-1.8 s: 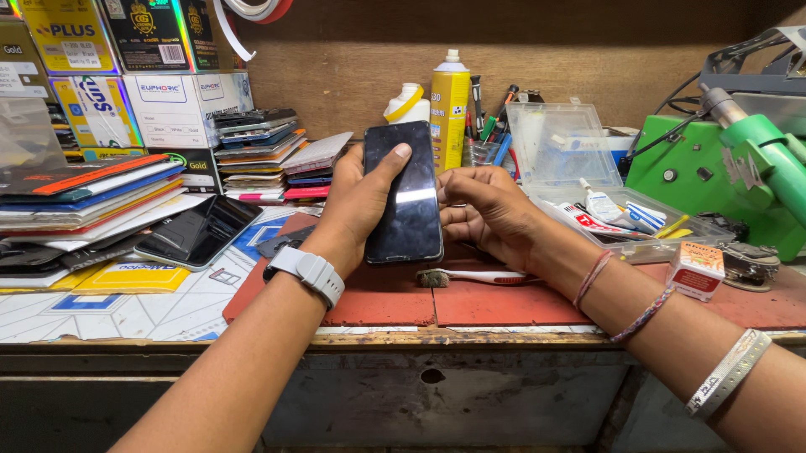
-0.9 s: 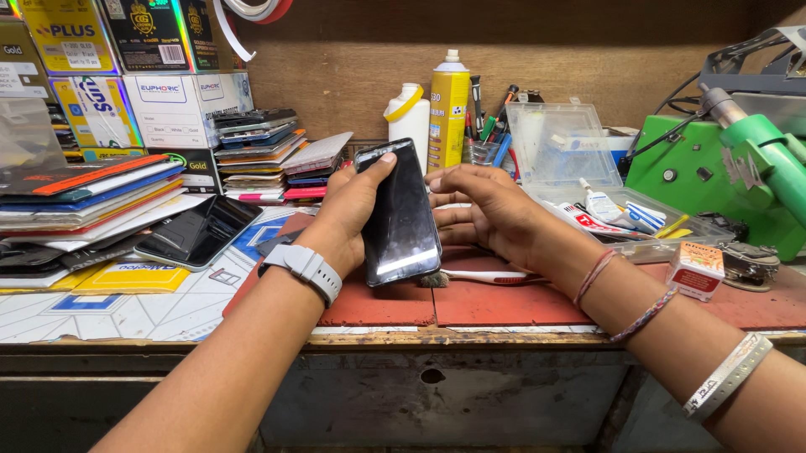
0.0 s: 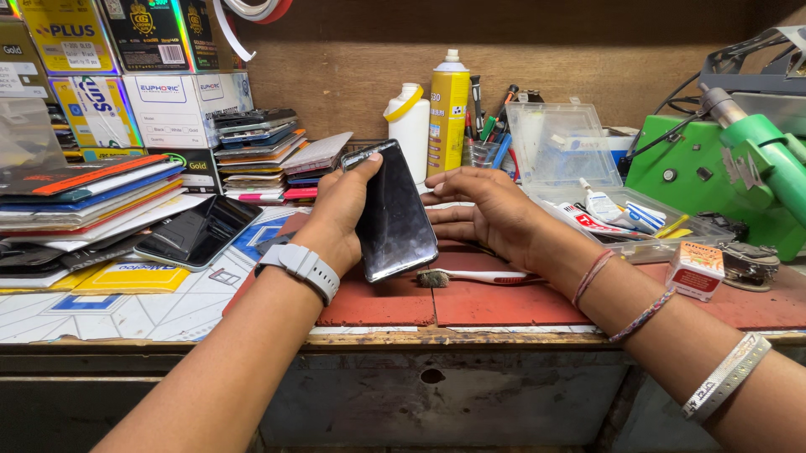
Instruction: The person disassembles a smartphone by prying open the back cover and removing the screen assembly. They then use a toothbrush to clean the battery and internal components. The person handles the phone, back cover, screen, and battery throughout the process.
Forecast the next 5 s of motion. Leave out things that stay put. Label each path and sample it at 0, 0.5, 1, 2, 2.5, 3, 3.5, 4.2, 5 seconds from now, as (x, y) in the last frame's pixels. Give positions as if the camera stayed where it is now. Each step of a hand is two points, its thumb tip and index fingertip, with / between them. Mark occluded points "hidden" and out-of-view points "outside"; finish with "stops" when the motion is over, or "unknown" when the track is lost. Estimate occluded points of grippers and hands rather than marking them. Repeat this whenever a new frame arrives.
smartphone with black screen and yellow-edged battery: (392, 211) (375, 192) (384, 200) (395, 200) (412, 168) (412, 175) (405, 192) (390, 196) (388, 195)
black phone back frame: hidden (400, 171) hidden hidden (400, 215) (391, 214) (400, 206) (413, 192) (413, 195)
left hand: (376, 155)/(384, 169) (349, 132)/(385, 142) (358, 143)/(366, 148) (329, 132)/(382, 145) (373, 154)/(390, 164) (367, 156)/(388, 155) (403, 141)/(372, 145) (393, 150)/(376, 155) (377, 141)/(397, 154)
right hand: (442, 180)/(429, 183) (445, 163)/(437, 175) (417, 182)/(421, 169) (419, 199)/(424, 201) (442, 167)/(439, 175) (439, 172)/(444, 180) (426, 184)/(431, 189) (447, 158)/(442, 160) (445, 201)/(450, 177)

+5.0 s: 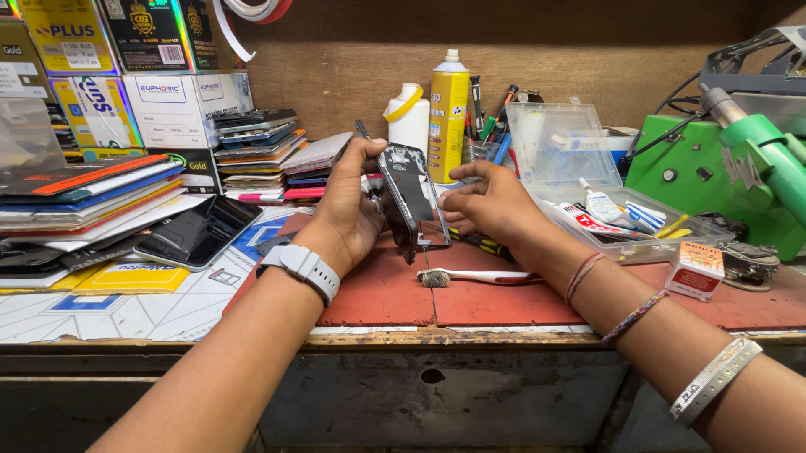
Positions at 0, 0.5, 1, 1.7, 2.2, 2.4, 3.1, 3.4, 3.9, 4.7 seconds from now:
smartphone with black screen and yellow-edged battery: (388, 195) (392, 187) (388, 185) (356, 181) (327, 169) (347, 169) (389, 179) (361, 180) (362, 179) (360, 153)
black phone back frame: (413, 195) (415, 187) (416, 179) (429, 180) (410, 219) (410, 232) (418, 243) stops
left hand: (377, 140)/(397, 154) (379, 132)/(404, 150) (375, 132)/(408, 146) (322, 134)/(377, 149) (275, 135)/(334, 126) (298, 129)/(366, 127) (363, 123)/(413, 115) (320, 134)/(378, 138) (323, 142)/(390, 154) (322, 114)/(380, 111)
right hand: (445, 201)/(450, 177) (443, 213)/(450, 185) (440, 205)/(443, 178) (458, 188)/(462, 182) (450, 215)/(446, 207) (442, 225)/(442, 224) (439, 113)/(434, 105) (463, 226)/(468, 227) (515, 246)/(520, 243) (502, 226)/(518, 225)

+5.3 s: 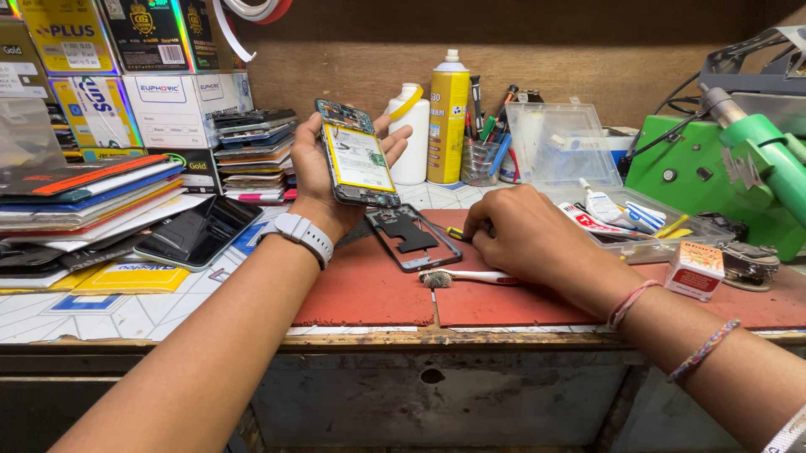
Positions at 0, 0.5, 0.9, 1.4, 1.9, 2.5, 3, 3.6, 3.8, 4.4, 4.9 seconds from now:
smartphone with black screen and yellow-edged battery: (356, 154) (356, 157) (364, 161) (400, 192) (407, 189) stops
black and yellow screwdriver: (463, 237) (481, 228) (524, 224) (534, 231) hidden hidden hidden hidden hidden hidden hidden
left hand: (315, 113)/(369, 108) (316, 119)/(367, 116) (327, 129)/(386, 130) (390, 144)/(441, 148) (400, 135)/(441, 144) (401, 134)/(446, 144) (393, 134)/(435, 147) (398, 131)/(435, 151) (398, 131)/(438, 149) (406, 134)/(433, 147) (393, 128)/(437, 147)
right hand: (482, 235)/(470, 229) (493, 233)/(492, 221) (540, 223)/(540, 219) (473, 180)/(469, 174) (432, 162)/(430, 155) (431, 162)/(426, 153) (435, 150)/(432, 145) stops

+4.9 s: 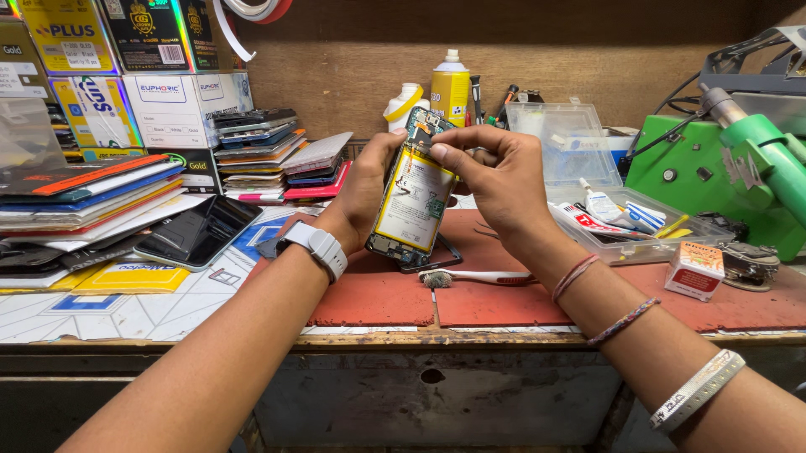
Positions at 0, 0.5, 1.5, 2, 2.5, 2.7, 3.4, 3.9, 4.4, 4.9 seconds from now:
smartphone with black screen and yellow-edged battery: (414, 187) (415, 187) (416, 187) (415, 187) (411, 193) (410, 193) (408, 200) (408, 214) (410, 225) (407, 197)
left hand: (398, 130)/(442, 149) (403, 133)/(441, 157) (403, 134)/(441, 157) (403, 134)/(443, 157) (397, 139)/(447, 151) (395, 141)/(446, 152) (405, 151)/(430, 160) (413, 184)/(414, 177) (417, 207)/(394, 184) (406, 179)/(394, 153)
right hand: (438, 151)/(435, 144) (435, 151)/(432, 146) (438, 150)/(435, 148) (439, 149)/(434, 146) (455, 146)/(453, 143) (452, 152)/(451, 150) (451, 182)/(447, 179) (455, 193)/(461, 194) (445, 224)/(456, 224) (440, 187)/(444, 197)

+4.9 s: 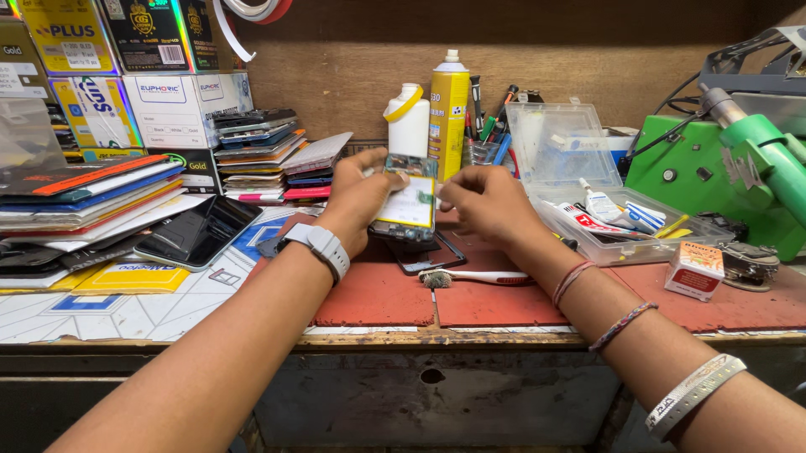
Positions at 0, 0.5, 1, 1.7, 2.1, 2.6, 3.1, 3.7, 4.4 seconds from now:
smartphone with black screen and yellow-edged battery: (405, 198) (426, 190) (431, 178) (436, 174) (437, 169) (440, 167) (458, 170) (470, 171) (487, 165)
black phone back frame: (421, 248) (421, 248) (421, 248) (421, 248) (421, 248) (421, 248) (421, 248) (420, 246) (402, 212)
left hand: (405, 179)/(392, 154) (417, 172)/(387, 137) (414, 161)/(392, 113) (407, 150)/(397, 106) (420, 165)/(396, 97) (424, 164)/(401, 92) (414, 149)/(388, 105) (372, 209)/(380, 197) (352, 164)/(359, 156)
right hand: (438, 188)/(442, 198) (435, 189)/(431, 178) (440, 175)/(428, 158) (450, 165)/(428, 146) (448, 167)/(437, 146) (455, 163)/(440, 148) (471, 163)/(463, 147) (483, 166)/(481, 147) (498, 159)/(492, 144)

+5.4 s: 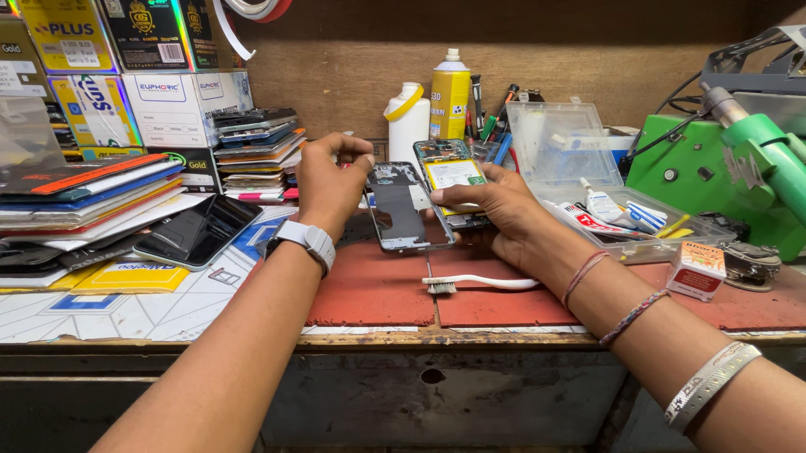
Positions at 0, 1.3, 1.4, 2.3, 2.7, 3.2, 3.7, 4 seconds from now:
smartphone with black screen and yellow-edged battery: (453, 184) (461, 187) (456, 186) (451, 181) (454, 194) (444, 203) (445, 206) (435, 217)
black phone back frame: (404, 206) (409, 247) stops
left hand: (369, 159)/(368, 152) (384, 192)/(391, 183) (380, 191)/(389, 183) (389, 238)/(387, 217) (419, 232)/(437, 198) (436, 266)/(454, 240) (431, 264)/(425, 249) (419, 235)/(415, 219)
right hand: (437, 197)/(450, 171) (461, 187)/(463, 166) (458, 188)/(463, 162) (449, 188)/(461, 150) (451, 190)/(455, 178) (444, 201)/(441, 186) (441, 204)/(439, 186) (439, 197)/(431, 203)

